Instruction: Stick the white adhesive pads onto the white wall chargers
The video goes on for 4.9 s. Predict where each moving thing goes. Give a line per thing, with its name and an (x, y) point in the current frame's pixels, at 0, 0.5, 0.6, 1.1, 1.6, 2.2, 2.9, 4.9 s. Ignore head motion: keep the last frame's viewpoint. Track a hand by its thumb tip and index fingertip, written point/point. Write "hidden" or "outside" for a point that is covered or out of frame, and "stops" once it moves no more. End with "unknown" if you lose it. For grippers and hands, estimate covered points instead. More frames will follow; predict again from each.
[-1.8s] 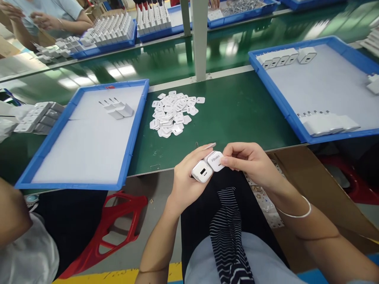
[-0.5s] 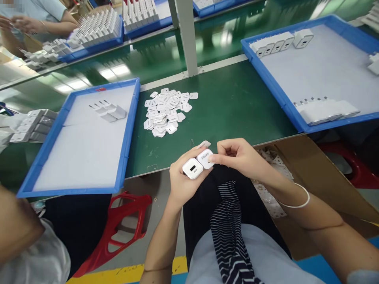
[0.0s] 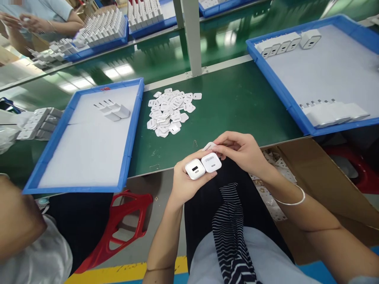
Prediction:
pair of white wall chargers: (203, 166) (204, 164) (207, 163) (211, 165) (213, 169) (212, 167) (205, 165) (91, 185)
white adhesive pad: (211, 163) (213, 155) (215, 154) (218, 155) (218, 158) (220, 160) (214, 159) hidden
white adhesive pad: (210, 147) (209, 169) (210, 171) (209, 172) (212, 175) (206, 171) (196, 170) hidden
left hand: (218, 174)/(212, 154) (217, 167)/(215, 149) (218, 167)/(216, 148) (219, 166)/(219, 150) (217, 169)/(221, 153) (223, 170)/(222, 154) (209, 165)/(206, 144) unknown
right hand: (212, 148)/(213, 150) (211, 172)/(224, 179) (210, 174)/(224, 180) (210, 177)/(226, 182) (211, 176)/(230, 183) (215, 169)/(239, 179) (217, 163)/(213, 145) (205, 134)/(202, 119)

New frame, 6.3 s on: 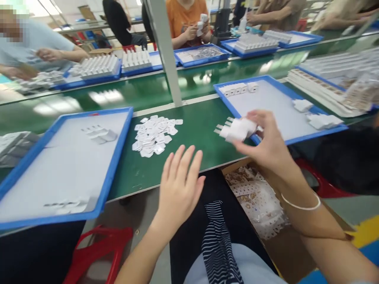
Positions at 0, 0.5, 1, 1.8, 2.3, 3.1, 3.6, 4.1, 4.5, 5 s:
pair of white wall chargers: (238, 129) (163, 172) (138, 186) (140, 186) (141, 187) (165, 188) (188, 191) (185, 191) (179, 180) (178, 180)
white adhesive pad: hidden hidden hidden hidden hidden hidden hidden (196, 167) (196, 162) (186, 174)
small stack of white adhesive pads: hidden hidden hidden hidden hidden (163, 164) (182, 172) (184, 173) (180, 163) (178, 162)
left hand: (200, 176)/(200, 155) (167, 174)/(166, 158) (154, 185)/(146, 173) (154, 186)/(148, 175) (155, 187)/(148, 175) (175, 187)/(171, 172) (187, 189)/(195, 184) (191, 190)/(188, 176) (189, 180)/(183, 166) (187, 179)/(182, 165)
right hand: (236, 143)/(247, 116) (164, 186)/(160, 162) (154, 153)/(149, 149) (149, 144)/(152, 146) (146, 147)/(150, 144) (170, 164)/(161, 167) (186, 170)/(181, 164) (194, 167)/(198, 166) (199, 163)/(201, 166) (190, 171)/(196, 177)

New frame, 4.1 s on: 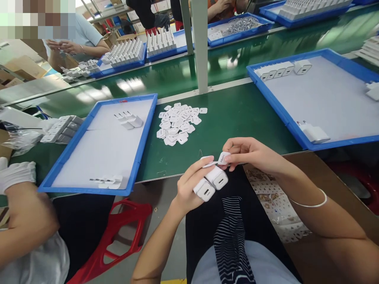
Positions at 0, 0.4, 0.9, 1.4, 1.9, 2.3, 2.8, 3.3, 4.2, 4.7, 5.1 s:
pair of white wall chargers: (211, 183) (204, 170) (204, 171) (203, 171) (206, 172) (206, 173) (206, 174) (207, 172) (206, 178) (221, 202) (221, 202)
white adhesive pad: (224, 159) (225, 154) (214, 165) (212, 166) (213, 167) (215, 167) (214, 168) (214, 165) (215, 173) hidden hidden
small stack of white adhesive pads: (210, 164) (206, 153) (204, 152) (201, 151) (203, 153) (203, 153) (203, 153) (204, 153) (206, 159) (219, 179) (221, 184)
left hand: (215, 182)/(215, 168) (213, 172)/(209, 157) (212, 170)/(210, 156) (210, 171)/(206, 156) (212, 172)/(209, 156) (212, 172)/(209, 157) (211, 172)/(209, 157) (212, 171)/(210, 157) (214, 177)/(212, 163) (218, 196)/(231, 188) (218, 197)/(230, 187)
right hand: (223, 159)/(226, 158) (228, 155)/(231, 158) (219, 163)/(225, 170) (217, 165)/(224, 172) (218, 167)/(227, 171) (220, 166)/(222, 163) (219, 166)/(223, 165) (218, 164)/(222, 164) (219, 156)/(216, 154) (215, 170)/(217, 176) (213, 171)/(215, 174)

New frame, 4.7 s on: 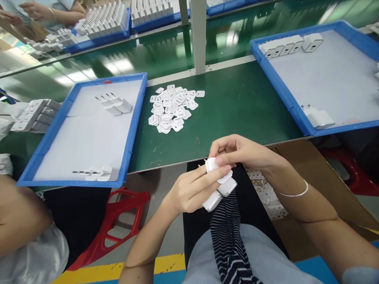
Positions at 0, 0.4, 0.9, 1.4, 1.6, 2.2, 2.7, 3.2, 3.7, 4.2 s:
pair of white wall chargers: (219, 193) (218, 193) (218, 190) (213, 185) (204, 171) (206, 159) (208, 159) (209, 159) (209, 166) (206, 164)
white adhesive pad: hidden hidden hidden hidden (213, 167) (215, 151) (217, 151) (216, 151) (218, 162) (215, 159)
white adhesive pad: hidden (216, 163) (218, 159) (219, 152) (217, 148) (207, 166) (209, 166) (209, 166) (203, 171) (202, 169)
small stack of white adhesive pads: (217, 169) (219, 174) (218, 173) (210, 165) (202, 153) (201, 140) (202, 142) (204, 143) (205, 149) (202, 146)
left hand: (216, 187)/(230, 178) (215, 188)/(229, 177) (211, 184)/(225, 168) (212, 181)/(215, 174) (209, 170)/(209, 156) (212, 159)/(209, 144) (211, 159)/(210, 145) (212, 162)/(214, 148) (214, 164)/(215, 153) (205, 163)/(210, 150)
right hand: (213, 159)/(215, 166) (211, 160)/(213, 163) (213, 157)/(213, 159) (216, 149)/(220, 149) (217, 147)/(221, 148) (211, 168)/(216, 173) (212, 169)/(219, 173) (210, 167)/(221, 172) (227, 150)/(229, 163) (217, 161)/(218, 132)

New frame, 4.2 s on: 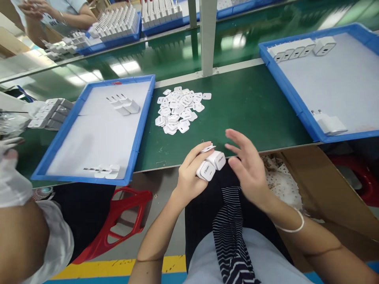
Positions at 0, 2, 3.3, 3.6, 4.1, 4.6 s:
pair of white wall chargers: (330, 123) outside (224, 170) (220, 169) (221, 165) (205, 152)
small stack of white adhesive pads: (208, 148) (192, 119) (219, 148) (218, 147) (215, 141) (205, 135)
left hand: (210, 165)/(216, 152) (202, 143)/(198, 136) (221, 164)/(228, 155) (217, 163)/(223, 154) (218, 160)/(226, 151) (216, 154)/(211, 141)
right hand: (223, 163)/(225, 135) (371, 111)/outside (224, 153)/(231, 152) (228, 149)/(232, 151) (223, 137)/(238, 151) (234, 125)/(242, 126)

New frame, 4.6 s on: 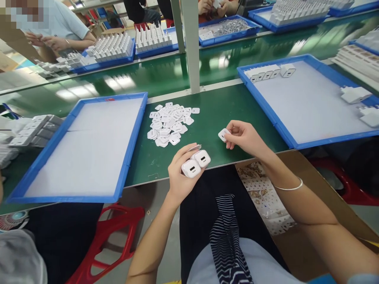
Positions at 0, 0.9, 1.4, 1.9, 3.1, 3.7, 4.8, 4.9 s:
pair of white wall chargers: (196, 163) (204, 171) (206, 172) (208, 174) (207, 176) (198, 175) (192, 171) (192, 172)
small stack of white adhesive pads: (195, 148) (205, 152) (207, 153) (206, 157) (206, 157) (205, 157) (195, 154) (195, 155)
white adhesive pad: (224, 135) (214, 166) (216, 168) (217, 170) (216, 171) (207, 172) (199, 167) (199, 168)
left hand: (207, 164)/(201, 153) (216, 176)/(212, 159) (217, 177)/(215, 161) (218, 179)/(216, 163) (222, 184)/(218, 164) (219, 187)/(212, 164) (207, 176)/(201, 161) (208, 177)/(201, 162)
right hand: (222, 137)/(229, 137) (216, 164)/(208, 161) (217, 167)/(208, 165) (219, 169)/(210, 166) (217, 170)/(216, 166) (216, 165)/(218, 159) (222, 151)/(218, 156) (219, 149)/(220, 148)

